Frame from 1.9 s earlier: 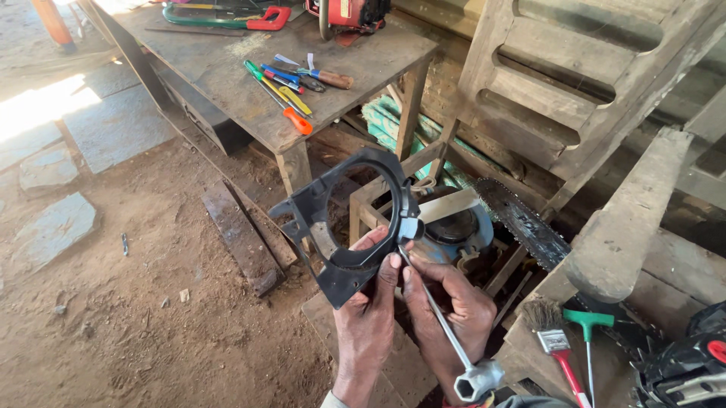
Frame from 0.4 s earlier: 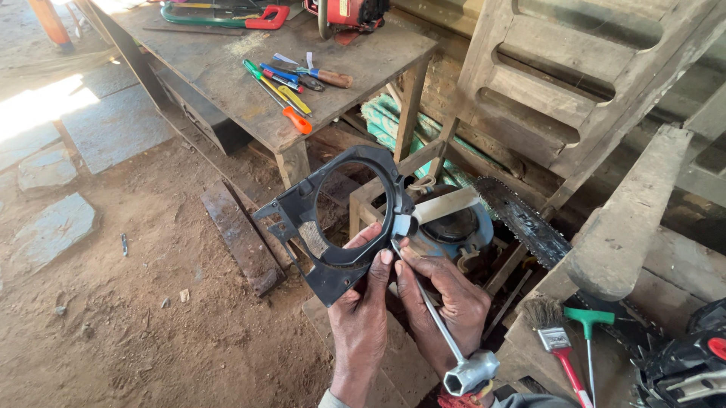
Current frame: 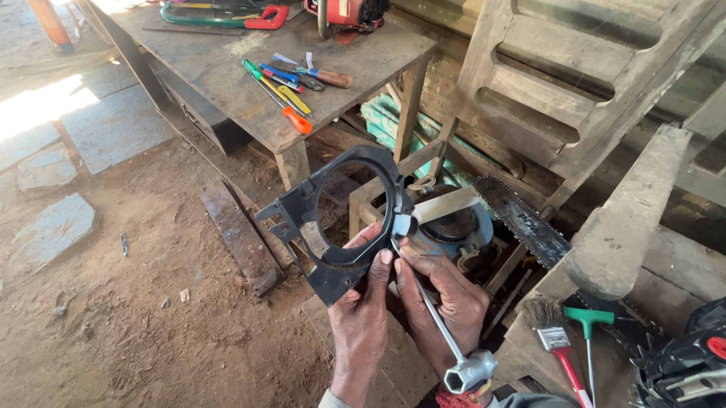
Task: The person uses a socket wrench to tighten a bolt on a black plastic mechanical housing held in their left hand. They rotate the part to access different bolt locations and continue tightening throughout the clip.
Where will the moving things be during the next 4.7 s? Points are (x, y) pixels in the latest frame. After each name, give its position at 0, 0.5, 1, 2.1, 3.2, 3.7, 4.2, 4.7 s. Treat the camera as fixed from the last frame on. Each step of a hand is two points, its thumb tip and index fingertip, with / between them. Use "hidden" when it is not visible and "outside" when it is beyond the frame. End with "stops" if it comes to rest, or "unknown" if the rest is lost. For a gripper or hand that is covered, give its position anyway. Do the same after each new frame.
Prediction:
silver T-shaped socket wrench: (440, 323) (457, 319) (447, 321) (457, 314) stops
right hand: (400, 267)/(406, 250) (417, 259)/(422, 246) (408, 263)/(415, 248) stops

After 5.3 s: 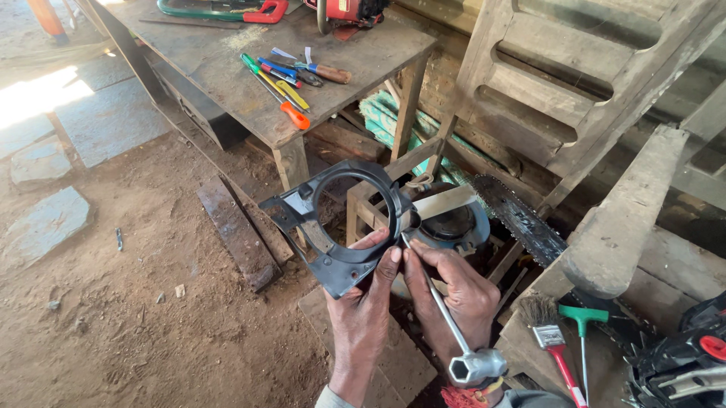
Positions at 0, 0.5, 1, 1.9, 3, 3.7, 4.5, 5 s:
black plastic ring housing: (338, 226) (335, 228) (330, 229) (345, 239) (337, 237) (338, 237) (340, 237) (347, 238)
silver T-shaped socket wrench: (446, 315) (446, 314) (498, 296) (476, 305) (454, 313) (460, 307) (472, 305) (482, 302)
left hand: (393, 255)/(383, 237) (388, 257)/(380, 235) (354, 254)/(354, 255) (399, 260)/(383, 271) (391, 254)/(377, 233) (393, 254)/(382, 235) (396, 255)/(389, 237) (398, 254)/(391, 236)
right hand: (409, 255)/(418, 244) (408, 254)/(414, 246) (440, 253)/(428, 259) (429, 250)/(420, 259) (416, 254)/(425, 248) (422, 250)/(425, 250) (428, 251)/(429, 248) (432, 249)/(432, 248)

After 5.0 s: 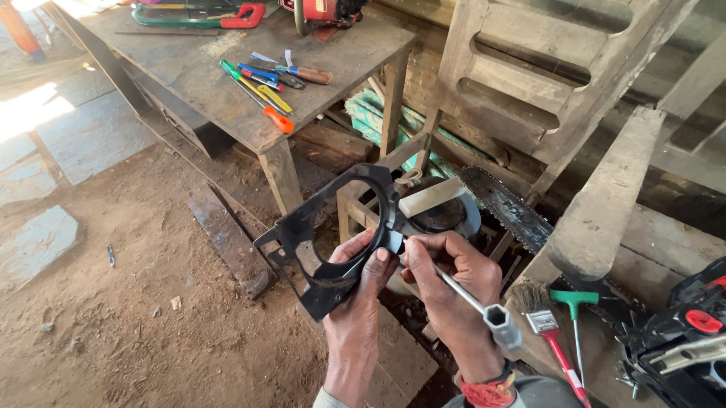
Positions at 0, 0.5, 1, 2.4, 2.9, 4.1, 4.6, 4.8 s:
black plastic ring housing: (328, 240) (325, 242) (324, 239) (336, 234) (337, 235) (356, 234) (360, 233) (363, 232)
silver T-shaped socket wrench: (464, 295) (472, 293) (471, 294) (484, 287) (511, 294) (487, 312) (493, 304) (490, 301)
left hand: (380, 253)/(372, 235) (376, 256)/(369, 239) (376, 255)/(369, 239) (380, 261)/(374, 250) (362, 252)/(366, 254) (373, 263)/(378, 268) (377, 271)/(382, 271) (379, 272)/(383, 270)
right hand: (412, 246)/(413, 244) (413, 248)/(410, 249) (404, 256)/(401, 254) (414, 260)/(412, 262) (448, 255)/(437, 262) (423, 287)/(423, 270) (424, 294)/(421, 277) (425, 297)/(419, 280)

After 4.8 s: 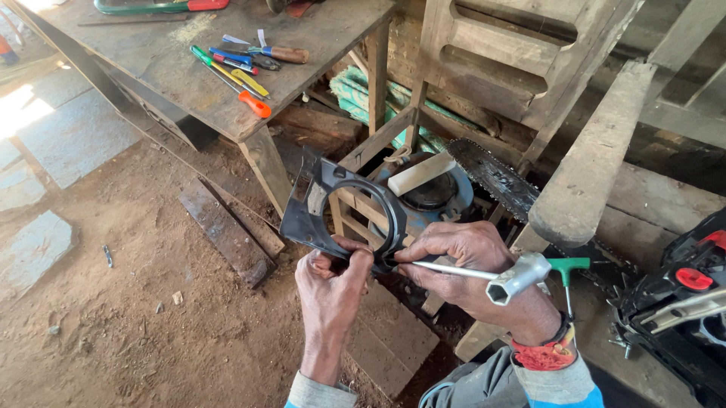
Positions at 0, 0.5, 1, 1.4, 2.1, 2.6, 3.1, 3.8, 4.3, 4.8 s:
black plastic ring housing: (341, 213) (339, 217) (343, 218) (347, 214) (342, 212) (346, 218) (345, 212) (322, 221) (317, 221) (314, 225)
silver T-shaped socket wrench: (472, 273) (490, 277) (478, 271) (474, 255) (468, 270) (474, 281) (481, 259) (481, 281) (470, 282) (454, 291)
left hand: (361, 252)/(365, 250) (356, 246)/(358, 264) (363, 246)/(364, 269) (370, 250)/(373, 263) (362, 245)/(363, 260) (362, 244)/(363, 265) (371, 244)/(367, 242) (354, 241)/(358, 238) (355, 237)/(354, 236) (363, 236)/(355, 231)
right hand: (406, 274)/(400, 257) (415, 272)/(414, 259) (412, 274)/(411, 259) (408, 270)/(413, 259) (400, 273)/(400, 263) (392, 286)/(394, 269) (403, 252)/(411, 263) (413, 239)/(403, 251) (401, 244)/(399, 254) (394, 242)/(391, 249)

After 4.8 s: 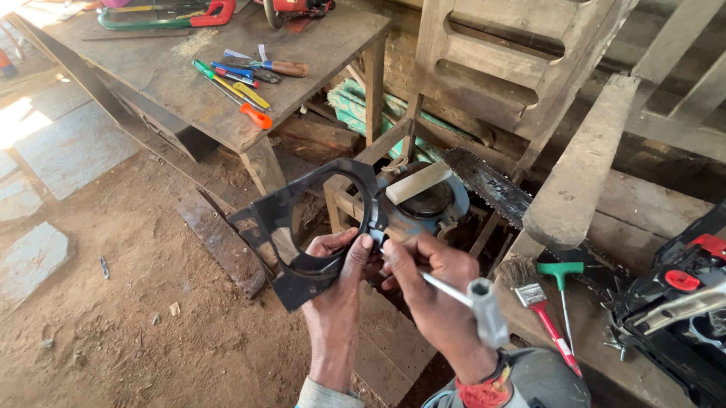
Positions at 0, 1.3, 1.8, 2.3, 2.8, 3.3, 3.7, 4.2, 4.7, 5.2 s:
black plastic ring housing: (314, 230) (304, 230) (308, 232) (311, 233) (319, 233) (326, 237) (314, 232) (321, 235) (319, 235) (340, 235)
silver T-shaped socket wrench: (451, 292) (457, 289) (462, 280) (464, 276) (467, 274) (453, 284) (479, 259) (463, 309) (464, 298) (454, 320)
left hand: (363, 240)/(354, 235) (357, 238)/(351, 236) (361, 242)/(357, 237) (361, 241)/(358, 238) (367, 241)/(359, 240) (363, 243)/(355, 240) (363, 245)/(358, 242) (361, 242)/(356, 240) (362, 241)/(356, 242) (373, 246)/(369, 245)
right hand: (392, 245)/(389, 253) (394, 249)/(390, 253) (397, 242)/(394, 249) (398, 241)/(391, 243) (409, 233)/(394, 245) (396, 244)/(392, 248) (425, 229)/(408, 252) (395, 262)/(396, 262) (422, 252)/(400, 258) (402, 262)/(405, 262)

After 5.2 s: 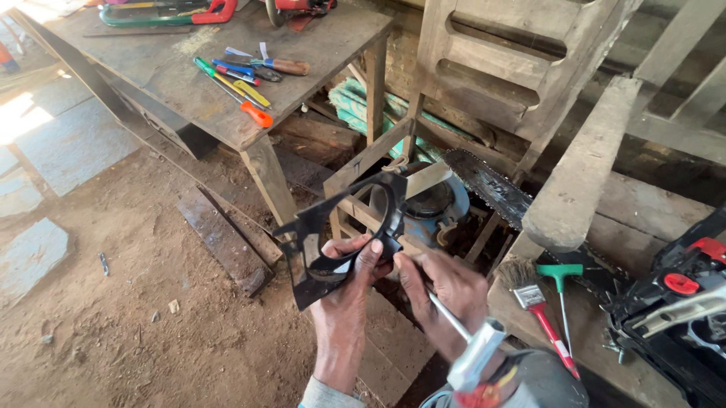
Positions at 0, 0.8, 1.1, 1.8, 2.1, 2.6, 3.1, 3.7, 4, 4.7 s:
black plastic ring housing: (339, 236) (326, 228) (344, 228) (349, 246) (342, 238) (331, 226) (352, 212) (351, 205) (303, 208) (322, 216)
silver T-shaped socket wrench: (453, 321) (482, 272) (515, 284) (439, 320) (407, 311) (443, 276) (434, 232) (440, 187) (486, 222) (360, 296)
left hand: (372, 246)/(368, 246) (361, 248)/(358, 240) (365, 255)/(372, 259) (292, 240)/(320, 241) (278, 248)/(301, 245) (294, 254)/(289, 253) (339, 259)/(328, 245) (290, 234)/(319, 231) (233, 245)/(294, 233) (253, 244)/(298, 234)
right hand: (401, 263)/(404, 263) (430, 246)/(419, 264) (450, 272)/(462, 290) (438, 314)/(438, 307) (410, 311)/(409, 297) (454, 255)/(436, 266) (397, 243)/(412, 246) (396, 212)/(417, 209) (466, 230)/(474, 189) (357, 304)/(354, 282)

